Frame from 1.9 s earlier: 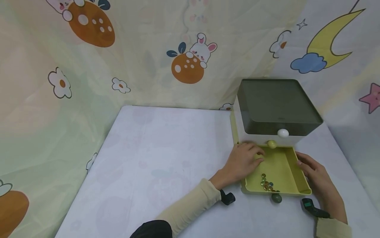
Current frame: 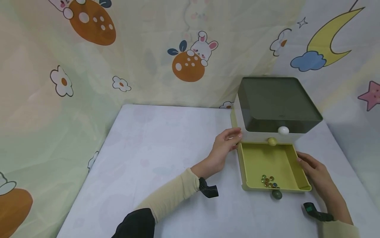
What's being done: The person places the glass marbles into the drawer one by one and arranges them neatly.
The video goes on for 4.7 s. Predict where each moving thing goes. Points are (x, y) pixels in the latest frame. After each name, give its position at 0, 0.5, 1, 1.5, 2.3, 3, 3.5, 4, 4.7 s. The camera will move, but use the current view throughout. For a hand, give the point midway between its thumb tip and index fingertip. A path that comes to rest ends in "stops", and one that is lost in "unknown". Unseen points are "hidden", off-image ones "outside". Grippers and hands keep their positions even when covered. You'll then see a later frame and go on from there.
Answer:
yellow-green drawer with dark green knob: (275, 168) (275, 168) (275, 168) (275, 168) (274, 168) (271, 163) (270, 159) (269, 155) (265, 148)
left hand: (244, 132) (249, 109) stops
right hand: (298, 156) (305, 166) (311, 186) (293, 204) (278, 197) (275, 189) (274, 181) (271, 170) (267, 155)

